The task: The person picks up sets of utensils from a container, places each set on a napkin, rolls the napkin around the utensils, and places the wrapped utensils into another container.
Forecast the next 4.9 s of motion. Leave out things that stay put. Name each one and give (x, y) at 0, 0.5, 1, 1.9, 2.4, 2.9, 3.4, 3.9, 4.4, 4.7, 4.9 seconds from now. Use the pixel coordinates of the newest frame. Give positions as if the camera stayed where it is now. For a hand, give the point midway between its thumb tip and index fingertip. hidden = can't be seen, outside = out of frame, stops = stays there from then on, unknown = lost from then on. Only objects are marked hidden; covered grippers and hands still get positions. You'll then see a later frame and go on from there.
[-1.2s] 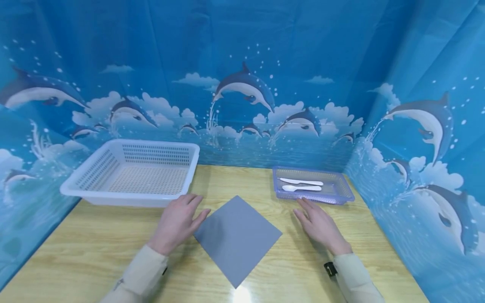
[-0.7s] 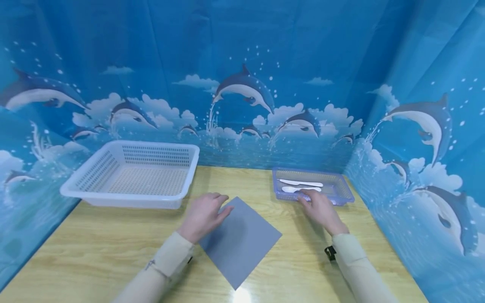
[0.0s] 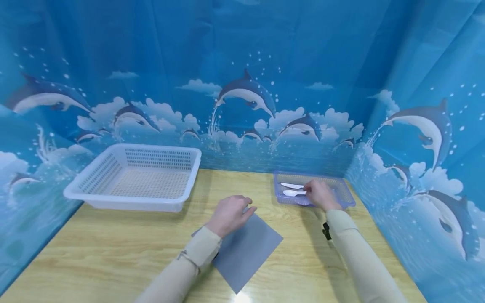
white plastic spoon: (302, 193) (301, 193) (299, 193) (299, 187) (286, 181) (265, 187) (253, 197) (247, 195) (240, 198) (236, 206) (235, 209)
left hand: (254, 207) (268, 206) (273, 206) (277, 199) (269, 187) (254, 180) (245, 179) (244, 190) (241, 208) (236, 214) (234, 218)
right hand: (306, 191) (304, 194) (300, 194) (299, 191) (281, 184) (263, 188) (250, 197) (244, 196) (239, 195) (235, 203) (234, 206)

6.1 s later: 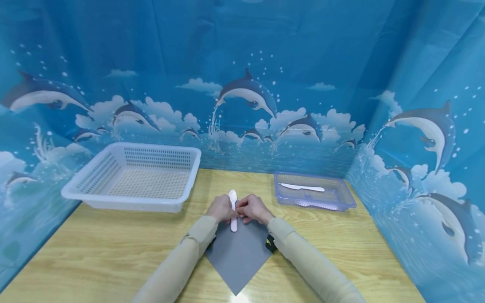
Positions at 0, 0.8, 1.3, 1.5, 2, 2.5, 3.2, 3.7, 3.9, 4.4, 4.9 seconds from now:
white plastic fork: (316, 204) (316, 204) (316, 204) (316, 204) (316, 204) (316, 204) (316, 204) (316, 204) (316, 204) (305, 198) (306, 189)
left hand: (235, 216) (233, 214) (233, 215) (233, 215) (237, 208) (254, 199) (277, 191) (290, 196) (291, 198) (292, 202) (292, 186)
right hand: (235, 211) (234, 211) (234, 211) (234, 211) (240, 208) (264, 191) (311, 197) (308, 200) (309, 200) (305, 202) (298, 191)

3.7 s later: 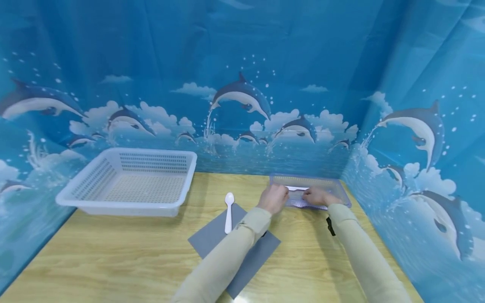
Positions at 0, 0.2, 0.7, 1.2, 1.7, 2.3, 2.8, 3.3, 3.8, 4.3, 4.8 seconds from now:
white plastic fork: (300, 204) (300, 204) (295, 198) (293, 189) (283, 178) (276, 178) (273, 188) (261, 191) (251, 199) (242, 204) (238, 208)
left hand: (286, 197) (287, 199) (288, 203) (287, 187) (274, 178) (268, 176) (262, 171) (261, 184) (251, 200) (241, 211) (236, 221)
right hand: (304, 200) (305, 200) (301, 202) (294, 192) (279, 181) (273, 180) (266, 179) (261, 180) (252, 188) (244, 192) (241, 194)

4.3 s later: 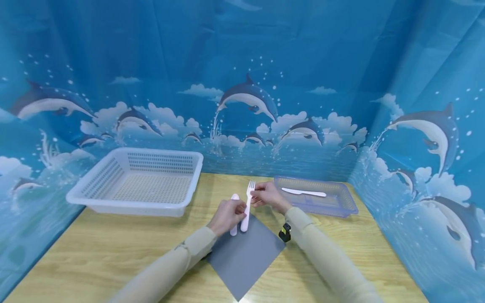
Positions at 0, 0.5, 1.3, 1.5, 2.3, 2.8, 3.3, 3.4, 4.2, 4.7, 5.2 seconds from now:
white plastic fork: (248, 206) (244, 210) (244, 211) (243, 212) (241, 213) (240, 213) (242, 214) (245, 208) stops
left hand: (246, 213) (241, 223) (242, 237) (243, 238) (244, 238) (244, 237) (244, 237) (244, 237) (263, 212) (276, 205) (281, 204)
right hand: (249, 194) (246, 195) (245, 198) (245, 198) (243, 202) (243, 203) (246, 202) (247, 202) (279, 186) (306, 194) (306, 194)

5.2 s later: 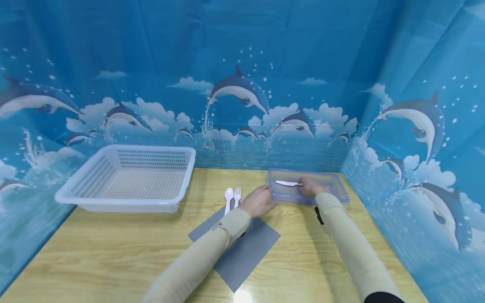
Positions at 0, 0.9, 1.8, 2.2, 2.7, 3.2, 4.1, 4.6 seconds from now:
white plastic knife: (296, 183) (296, 186) (273, 166) (264, 168) (255, 177) (251, 182) (245, 196) (243, 203)
left hand: (274, 197) (282, 191) (274, 181) (264, 185) (256, 193) (253, 203) (248, 221) (245, 229)
right hand: (299, 187) (300, 187) (272, 167) (262, 169) (254, 174) (250, 174) (245, 186) (243, 196)

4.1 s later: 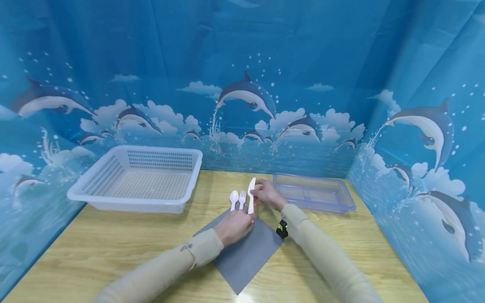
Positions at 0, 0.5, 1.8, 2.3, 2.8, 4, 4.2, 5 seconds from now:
white plastic knife: (251, 198) (248, 205) (244, 209) (245, 211) (245, 210) (243, 203) stops
left hand: (253, 224) (249, 231) (248, 229) (241, 224) (236, 224) (230, 233) (226, 246) (223, 270)
right hand: (251, 189) (248, 198) (250, 198) (250, 201) (248, 201) (249, 222) (251, 235) (252, 264)

